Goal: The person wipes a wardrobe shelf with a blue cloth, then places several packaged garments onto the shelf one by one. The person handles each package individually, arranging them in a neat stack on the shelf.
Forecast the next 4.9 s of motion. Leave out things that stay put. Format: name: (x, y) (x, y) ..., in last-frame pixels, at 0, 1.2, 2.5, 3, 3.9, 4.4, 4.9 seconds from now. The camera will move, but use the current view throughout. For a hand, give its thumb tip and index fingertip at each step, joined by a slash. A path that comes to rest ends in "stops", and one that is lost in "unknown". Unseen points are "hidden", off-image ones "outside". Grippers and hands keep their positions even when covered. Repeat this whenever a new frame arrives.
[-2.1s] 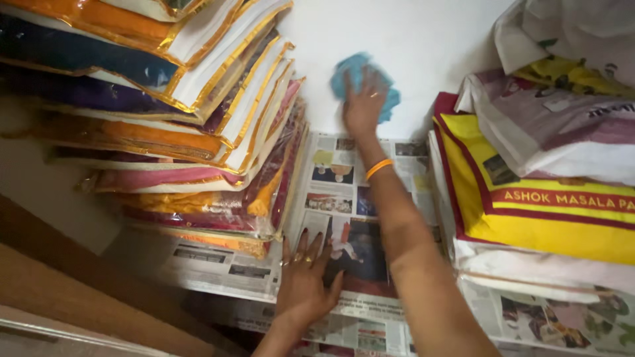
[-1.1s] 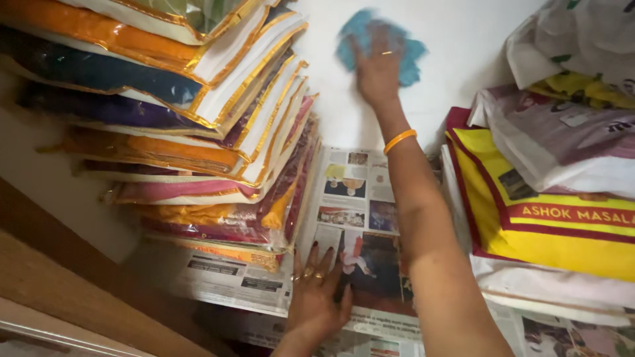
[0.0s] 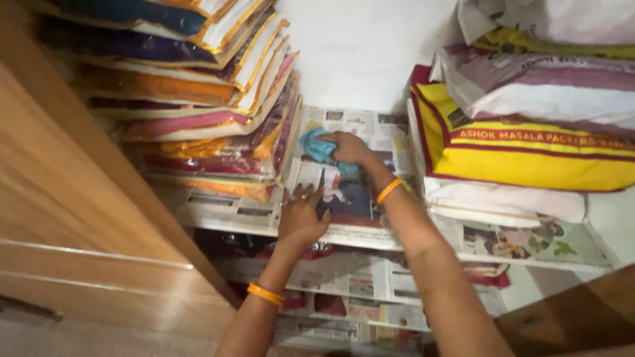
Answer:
blue cloth: (327, 149) (372, 165) (337, 200) (431, 205) (539, 226) (384, 204) (377, 160)
left hand: (327, 212)/(320, 188) (304, 223)/(295, 201) (295, 216)/(290, 196) (393, 226)/(386, 195) (390, 223)/(383, 194) (377, 231)/(375, 211) (350, 211)/(340, 179)
right hand: (333, 156)/(315, 137) (351, 180)/(371, 152) (340, 225)/(335, 203) (440, 211)/(430, 194) (558, 230)/(546, 211) (391, 217)/(394, 200) (366, 155)/(390, 130)

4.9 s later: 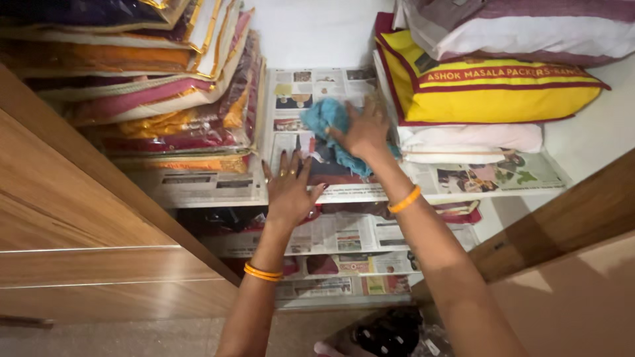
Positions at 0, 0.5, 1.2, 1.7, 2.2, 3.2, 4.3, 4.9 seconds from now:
blue cloth: (342, 134) (315, 121) (325, 95) (283, 117) (284, 123) (287, 165) (235, 203) (330, 165)
left hand: (323, 185)/(309, 155) (322, 181)/(304, 157) (317, 185)/(300, 159) (314, 182)/(296, 157) (307, 178)/(291, 158) (262, 208)/(248, 186) (256, 202)/(247, 177) (283, 218)/(275, 194)
right hand: (331, 130)/(350, 103) (313, 108)/(309, 93) (316, 90)/(321, 83) (283, 108)/(272, 101) (282, 117)/(270, 107) (273, 181)/(266, 164) (242, 223)/(236, 206) (325, 175)/(324, 158)

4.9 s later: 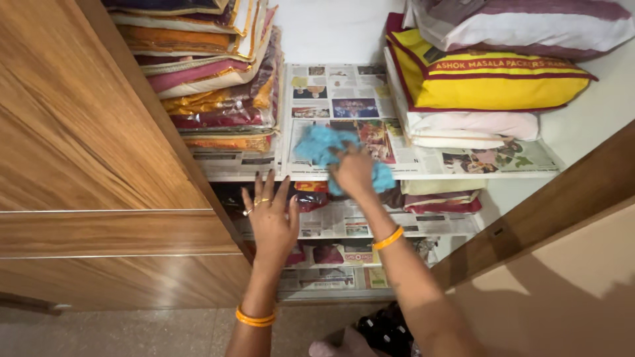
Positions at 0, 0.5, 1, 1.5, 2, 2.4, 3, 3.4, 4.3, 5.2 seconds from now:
blue cloth: (337, 157) (392, 136) (391, 151) (386, 127) (359, 108) (345, 110) (353, 107) (333, 102) (346, 127) (299, 165)
left hand: (295, 200)/(288, 179) (345, 182)/(340, 158) (356, 172)/(347, 151) (358, 173)/(347, 150) (354, 177)/(342, 154) (353, 172)/(341, 152) (353, 172)/(341, 152) (350, 172)/(339, 152) (341, 181)/(323, 162) (274, 195)/(269, 175)
right hand: (333, 166)/(331, 151) (373, 143)/(384, 134) (371, 148)/(378, 138) (372, 122)/(380, 105) (361, 95)/(358, 82) (334, 112)/(332, 100) (340, 104)/(344, 94) (328, 96)/(326, 87) (335, 135)/(336, 118) (276, 172)/(279, 158)

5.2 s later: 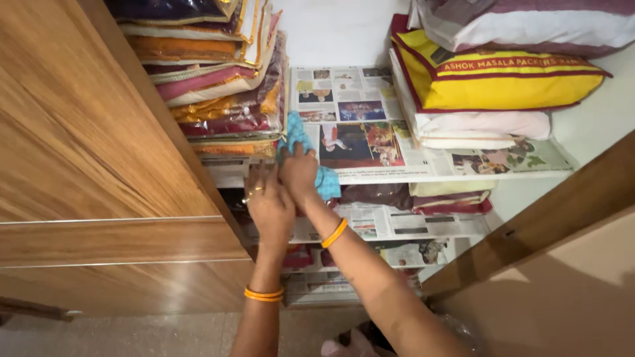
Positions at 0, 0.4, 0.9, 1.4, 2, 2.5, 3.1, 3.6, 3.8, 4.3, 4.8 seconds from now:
blue cloth: (306, 157) (334, 160) (373, 157) (385, 156) (300, 168) (229, 158) (213, 167) (226, 190) (226, 166) (230, 192) (229, 171)
left hand: (279, 185)/(275, 165) (277, 195)/(270, 170) (311, 192)/(310, 169) (294, 188)/(291, 168) (290, 194)/(280, 173) (243, 229)/(237, 210) (225, 230)/(213, 212) (240, 211)/(235, 196) (244, 210)/(238, 194) (255, 198)/(250, 180) (192, 190)/(168, 181)
right hand: (282, 164)/(286, 150) (351, 157)/(341, 138) (349, 170)/(354, 160) (377, 168)/(374, 152) (299, 181)/(286, 169) (224, 175)/(206, 162) (211, 183)/(192, 171) (233, 195)/(214, 191) (229, 181)/(211, 166) (236, 206)/(227, 203) (227, 187)/(208, 173)

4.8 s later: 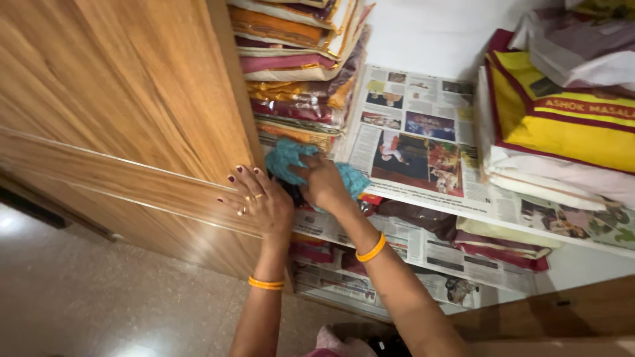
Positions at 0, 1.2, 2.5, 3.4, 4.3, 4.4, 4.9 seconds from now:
blue cloth: (310, 171) (265, 136) (353, 174) (367, 170) (289, 143) (290, 151) (310, 146)
wooden sliding wardrobe door: (139, 139) (121, 119) (122, 160) (111, 147) (98, 153) stops
left hand: (272, 181)/(255, 168) (267, 187)/(256, 177) (264, 192)/(254, 177) (249, 181)/(230, 169) (256, 173)/(211, 169) (254, 171)/(210, 167) (251, 169)/(207, 165)
right hand: (303, 186)/(290, 167) (243, 156)/(237, 149) (347, 182)/(338, 168) (360, 182)/(351, 168) (279, 162)/(263, 147) (283, 169)/(265, 158) (301, 161)/(285, 146)

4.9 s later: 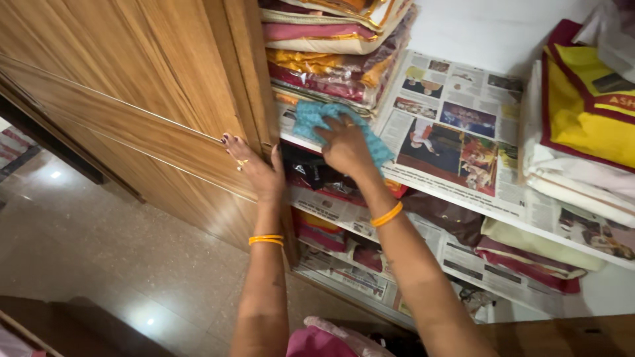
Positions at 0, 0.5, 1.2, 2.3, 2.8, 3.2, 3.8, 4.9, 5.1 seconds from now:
blue cloth: (337, 131) (368, 150) (401, 184) (590, 152) (565, 161) (456, 165) (446, 120) (438, 113) (435, 110)
left hand: (275, 147)/(235, 136) (278, 149)/(245, 132) (365, 158)/(364, 123) (420, 163)/(417, 131) (434, 188)/(436, 166) (440, 193)/(429, 170) (434, 195)/(428, 158) (436, 194)/(426, 160) (435, 198)/(425, 162)
right hand: (327, 145)/(312, 127) (403, 148)/(384, 132) (417, 184)/(400, 171) outside (607, 179)/(612, 149) (424, 163)/(422, 140) (419, 112)/(413, 94) (430, 92)/(429, 80) (429, 91)/(429, 78)

